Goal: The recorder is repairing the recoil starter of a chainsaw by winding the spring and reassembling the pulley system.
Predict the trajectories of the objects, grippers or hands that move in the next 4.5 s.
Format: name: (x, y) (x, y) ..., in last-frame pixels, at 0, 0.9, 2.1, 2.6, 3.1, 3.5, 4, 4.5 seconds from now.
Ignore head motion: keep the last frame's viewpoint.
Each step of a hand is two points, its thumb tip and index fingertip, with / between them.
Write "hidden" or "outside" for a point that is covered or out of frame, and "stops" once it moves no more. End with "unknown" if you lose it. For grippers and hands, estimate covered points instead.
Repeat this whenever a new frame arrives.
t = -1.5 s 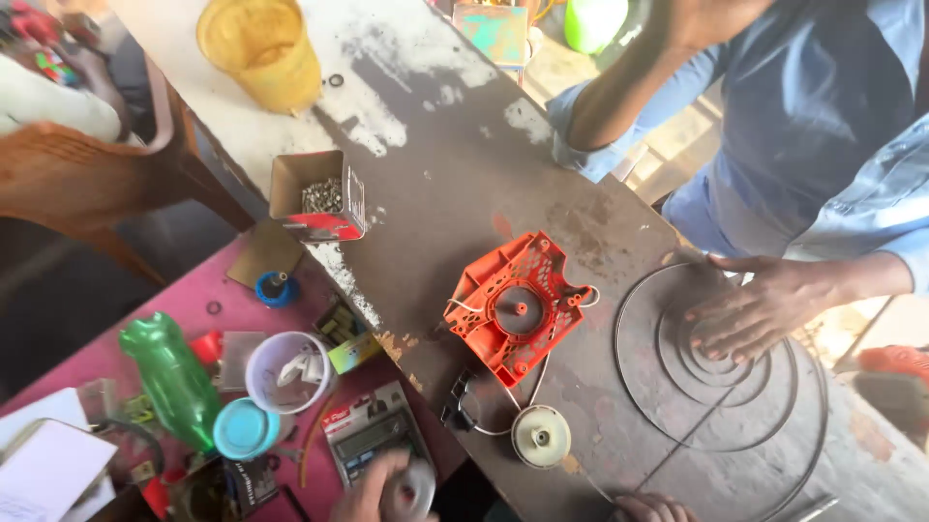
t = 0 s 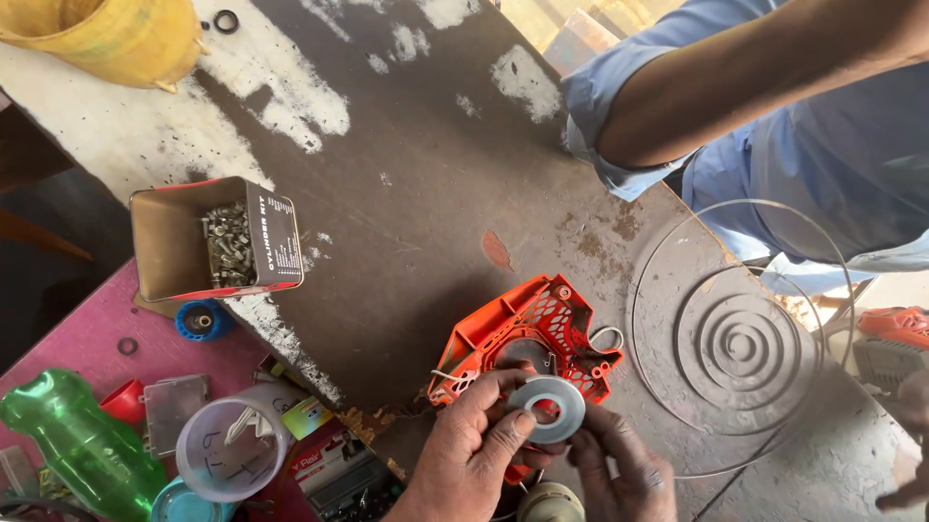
round metal spring case with centre hole: (547, 409) (544, 414) (563, 481) outside outside outside outside outside
coiled steel recoil spring: (737, 345) (737, 345) (737, 345) (706, 335) (744, 474) (739, 492) (762, 486) (790, 466)
left hand: (528, 415)/(536, 378) (540, 416)/(535, 403) (548, 477)/(534, 469) outside outside outside outside outside/(529, 491)
right hand: (585, 431)/(579, 405) (563, 461)/(575, 405) (622, 482)/(548, 478) outside outside outside outside (671, 487)/(672, 467)

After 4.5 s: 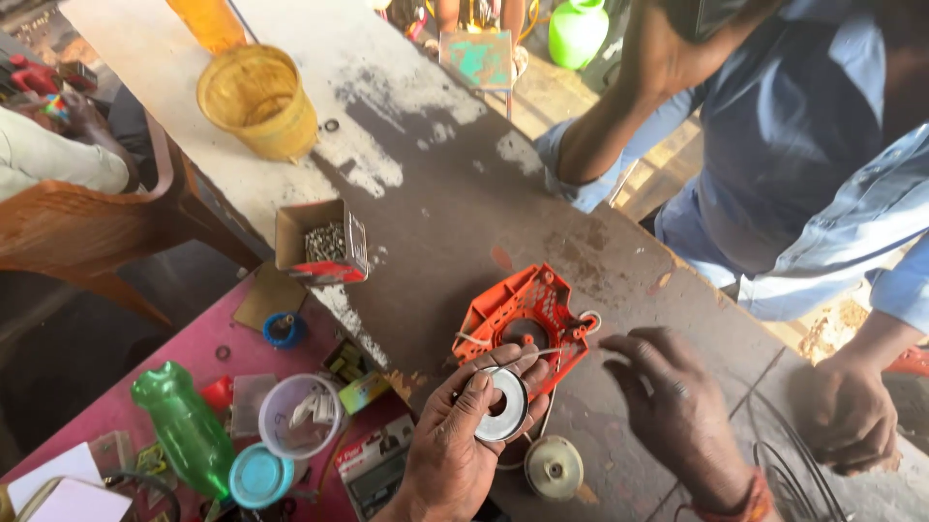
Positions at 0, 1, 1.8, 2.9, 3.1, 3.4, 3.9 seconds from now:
round metal spring case with centre hole: (496, 403) (460, 350) (471, 344) (519, 342) (527, 342) hidden hidden
coiled steel recoil spring: (791, 471) (721, 435) (727, 449) (753, 500) (770, 510) outside outside
left hand: (484, 380)/(510, 352) (421, 318)/(465, 314) (431, 309)/(487, 292) (541, 345)/(539, 334) (557, 360)/(541, 355) (562, 385)/(538, 371) (531, 429)/(539, 403)
right hand: (611, 365)/(608, 345) (595, 371)/(580, 351) (604, 368)/(586, 338) (535, 398)/(532, 381) (535, 405)/(529, 397) (546, 428)/(534, 399) (566, 434)/(547, 382)

